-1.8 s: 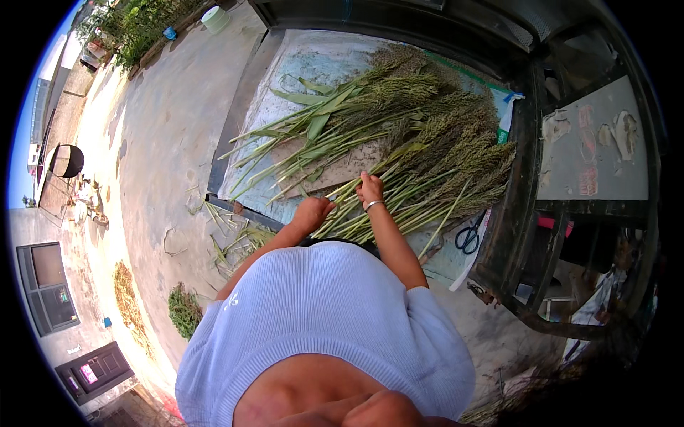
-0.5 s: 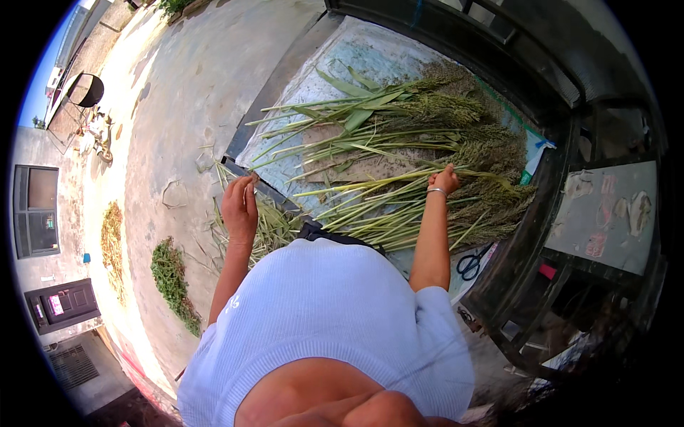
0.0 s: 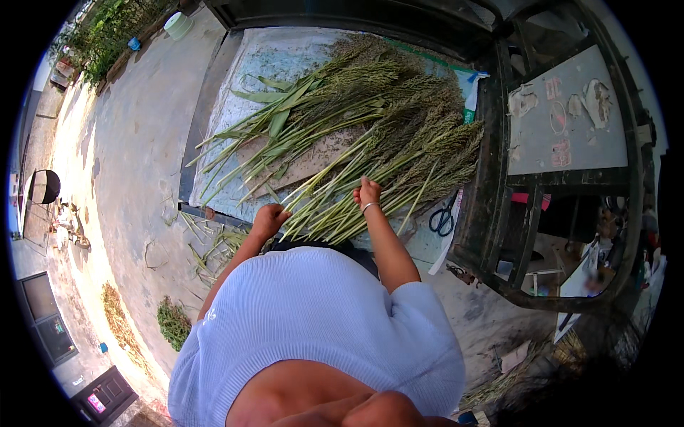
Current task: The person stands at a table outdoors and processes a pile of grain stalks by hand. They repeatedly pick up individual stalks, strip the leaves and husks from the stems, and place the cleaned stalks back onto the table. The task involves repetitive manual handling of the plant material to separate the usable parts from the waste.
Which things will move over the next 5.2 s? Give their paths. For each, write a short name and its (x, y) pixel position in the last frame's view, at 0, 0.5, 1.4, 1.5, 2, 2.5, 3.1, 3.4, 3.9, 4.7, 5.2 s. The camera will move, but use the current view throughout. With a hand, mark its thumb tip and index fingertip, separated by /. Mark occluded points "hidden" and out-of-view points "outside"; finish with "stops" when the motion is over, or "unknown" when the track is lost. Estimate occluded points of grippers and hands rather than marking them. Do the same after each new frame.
black scissors: (444, 218) (444, 218) (440, 230) (438, 230) (324, 236) (305, 224) (386, 222) (438, 234) (426, 231) stops
grain stalk with yellowish stem: (369, 181) (369, 182) (352, 167) (352, 164) (346, 168) (345, 170) hidden hidden hidden hidden hidden
left hand: (289, 214)/(281, 216) (301, 229)/(301, 238) (287, 223)/(284, 224) (289, 223)/(285, 224) (287, 220)/(285, 220) (285, 220)/(284, 220) (213, 281)/(214, 286) (207, 305)/(203, 311) (300, 212)/(295, 191) (309, 212)/(308, 206) (289, 208)/(285, 200)
right hand: (364, 176)/(361, 184) (375, 200)/(373, 204) (432, 231)/(439, 225) (430, 234)/(436, 223) (324, 256)/(321, 239) (296, 232)/(302, 223) (375, 211)/(380, 210) (435, 228)/(442, 235) (416, 238)/(422, 235) (320, 183)/(329, 179) (307, 178)/(307, 181)

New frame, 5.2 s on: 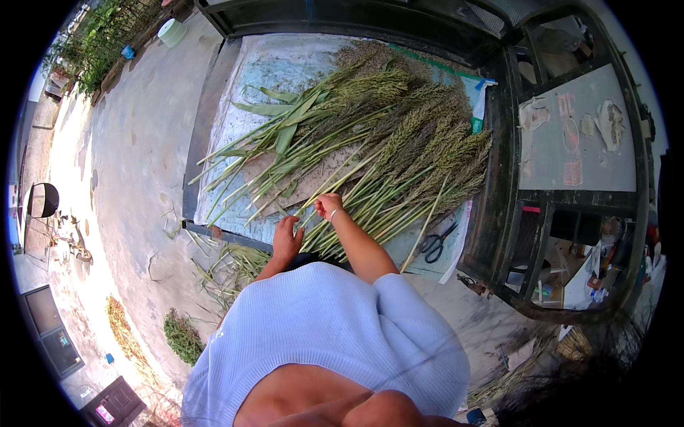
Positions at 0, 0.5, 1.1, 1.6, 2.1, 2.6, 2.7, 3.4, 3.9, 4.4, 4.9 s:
slender green grain stalk: hidden hidden (357, 193) (352, 179) (398, 168) (385, 161) (375, 160) (367, 157) (394, 195) hidden hidden
grain stalk with full pale green head: hidden hidden hidden hidden hidden hidden hidden hidden hidden (327, 137) (314, 155)
broad green leaf: hidden hidden hidden hidden hidden hidden hidden hidden hidden (297, 136) (290, 157)
left hand: (302, 230)/(297, 221) (296, 243)/(291, 237) (303, 232)/(300, 227) (324, 238)/(329, 237) (264, 247)/(264, 259) (231, 278)/(228, 281) (239, 250)/(237, 250) (306, 237)/(304, 240) (213, 302)/(209, 302) (278, 183)/(273, 177) (279, 217)/(271, 219)
right hand: (317, 195)/(316, 198) (312, 197)/(312, 200) (313, 220)/(312, 223) (335, 200)/(330, 203) (390, 167)/(387, 171) (363, 166)/(363, 173) (351, 171)/(352, 180) (337, 191)/(336, 199) (374, 213)/(375, 217) (380, 256)/(380, 256) (343, 198)/(342, 196)

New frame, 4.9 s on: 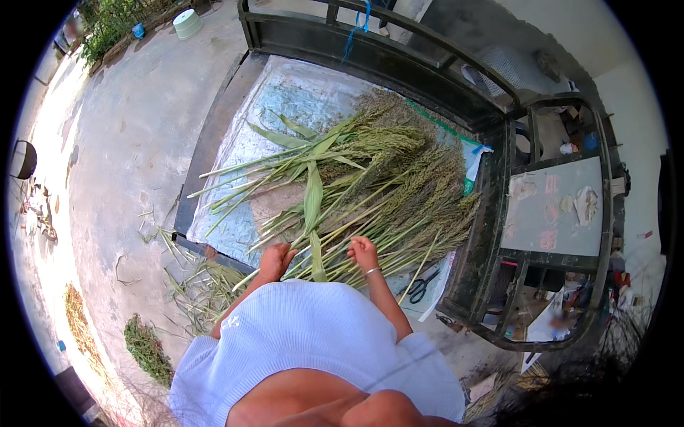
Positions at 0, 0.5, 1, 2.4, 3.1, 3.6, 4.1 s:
grain stalk with full pale green head: (337, 201) (364, 210) (389, 215) (345, 241) (366, 228) (365, 242) (381, 233)
broad green leaf: (313, 197) (326, 216) (345, 225) (271, 229) hidden hidden hidden
left hand: (295, 254)/(285, 255) (298, 284)/(294, 274) (310, 275)/(307, 269) (238, 290)/(242, 287) (159, 375)/(146, 374) (277, 303)/(276, 293) (282, 305)/(282, 310)
right hand: (353, 242)/(351, 240) (362, 215)/(359, 212) (378, 215)/(374, 219) (377, 217)/(370, 222) (427, 199)/(419, 196) (418, 202)/(409, 200) (421, 194)/(412, 190)

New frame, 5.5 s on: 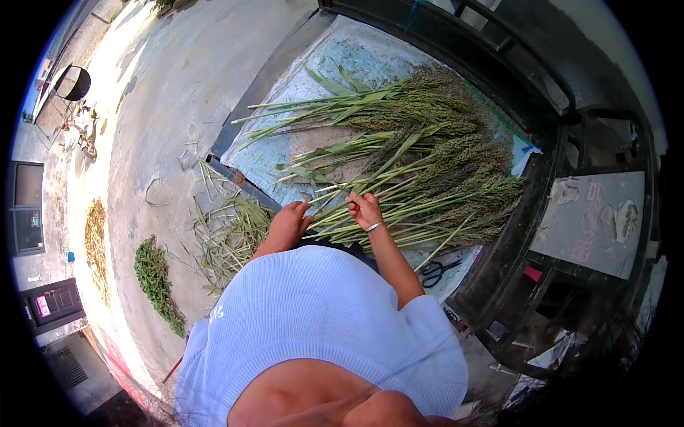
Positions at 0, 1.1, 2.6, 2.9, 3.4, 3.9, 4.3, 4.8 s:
long grain stalk with green head: (379, 190) (377, 178) (401, 192) (387, 185) (413, 174) (421, 171) (430, 161) (423, 210)
long dark green leaf: (400, 155) (390, 163) (177, 158) (200, 178) hidden hidden hidden hidden
left hand: (310, 219)/(309, 206) (325, 222)/(322, 223) (178, 245)/(177, 250) (240, 217)/(235, 210) (293, 232)/(292, 231) (305, 238)/(302, 237) (301, 235)/(304, 239) (202, 287)/(205, 288)
right hand: (353, 193)/(356, 198) (361, 193)/(358, 199) (408, 185)/(404, 189) (397, 178)/(393, 183) (402, 175)/(398, 180) (409, 173)/(402, 176) (407, 171)/(403, 173) (414, 204)/(415, 208)

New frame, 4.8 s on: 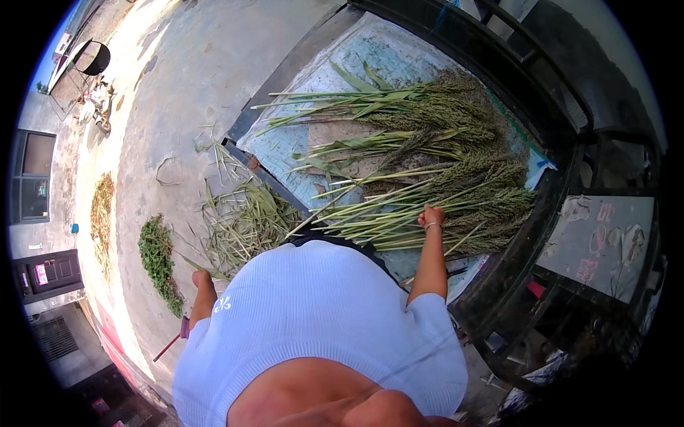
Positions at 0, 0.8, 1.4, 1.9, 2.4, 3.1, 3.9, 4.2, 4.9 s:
grain stalk with dry mottled husk: (358, 185) (335, 180) (374, 163) (386, 164) (412, 174) (387, 175) (435, 186) (430, 202) hidden
dry husk strip: hidden hidden hidden (328, 195) (228, 195) hidden hidden hidden hidden
left hand: (204, 270)/(208, 272) (243, 224)/(243, 223) (308, 221)/(305, 220) (305, 218)/(306, 220) (219, 200)/(219, 203) (299, 208)/(298, 202) (210, 245)/(212, 248) (216, 278)/(217, 285) (241, 231)/(243, 232)
right hand: (425, 204)/(426, 208) (364, 162)/(367, 167) (377, 152)/(381, 160) (384, 157)/(383, 165) (446, 167)/(442, 174) (437, 154)/(434, 164) (478, 170)/(475, 166) (447, 193)/(456, 196) (397, 162)/(399, 164)

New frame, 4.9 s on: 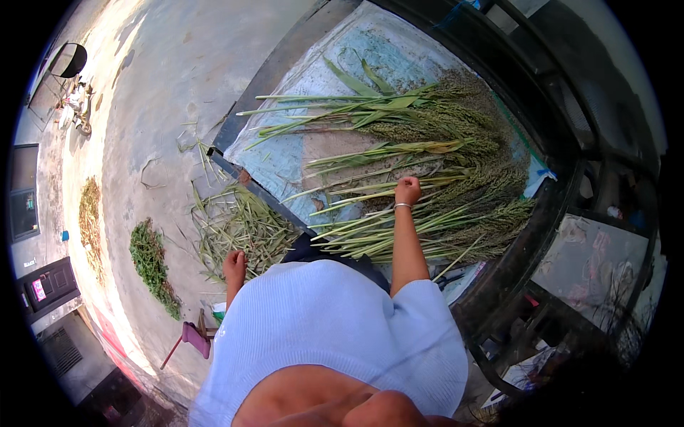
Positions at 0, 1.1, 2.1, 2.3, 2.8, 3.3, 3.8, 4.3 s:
grain stalk with golden green head: (404, 189) (427, 213) (412, 233) (405, 232) (423, 219) (415, 215) (409, 212) (401, 217)
pair of yellow and green leaves: hidden (449, 198) (382, 138) (385, 107) (406, 178) (395, 218) (346, 185) (179, 227)
left hand: (241, 253)/(242, 253) (373, 241)/(367, 250) (362, 172)/(363, 176) (330, 144)/(327, 143) (376, 212)/(362, 209) (352, 244)/(339, 241) (315, 217)/(313, 223) (187, 265)/(192, 267)
right hand: (403, 177)/(404, 180) (417, 212)/(415, 217) (433, 227)/(424, 232) (439, 225)/(431, 230) (435, 211)/(432, 208) (414, 208)/(412, 208) (412, 204)/(409, 207) (387, 210)/(386, 214)

